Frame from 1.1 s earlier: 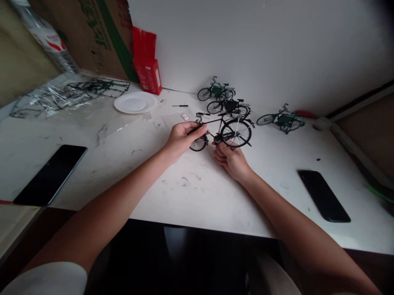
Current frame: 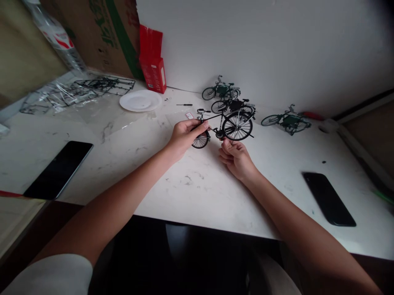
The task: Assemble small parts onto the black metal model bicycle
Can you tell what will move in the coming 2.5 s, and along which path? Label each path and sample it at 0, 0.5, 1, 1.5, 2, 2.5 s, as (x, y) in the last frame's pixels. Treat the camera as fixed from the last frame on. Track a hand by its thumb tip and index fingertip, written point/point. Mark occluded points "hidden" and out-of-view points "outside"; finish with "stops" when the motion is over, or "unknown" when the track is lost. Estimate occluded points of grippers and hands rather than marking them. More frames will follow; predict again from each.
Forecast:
black metal model bicycle: (222, 126) (232, 141) (224, 131) (225, 131) (232, 141) (227, 138)
left hand: (212, 122)/(208, 126) (219, 134)/(217, 135) (213, 124)/(210, 128) (214, 126)/(212, 128) (220, 133)/(216, 134) (218, 131)/(214, 133)

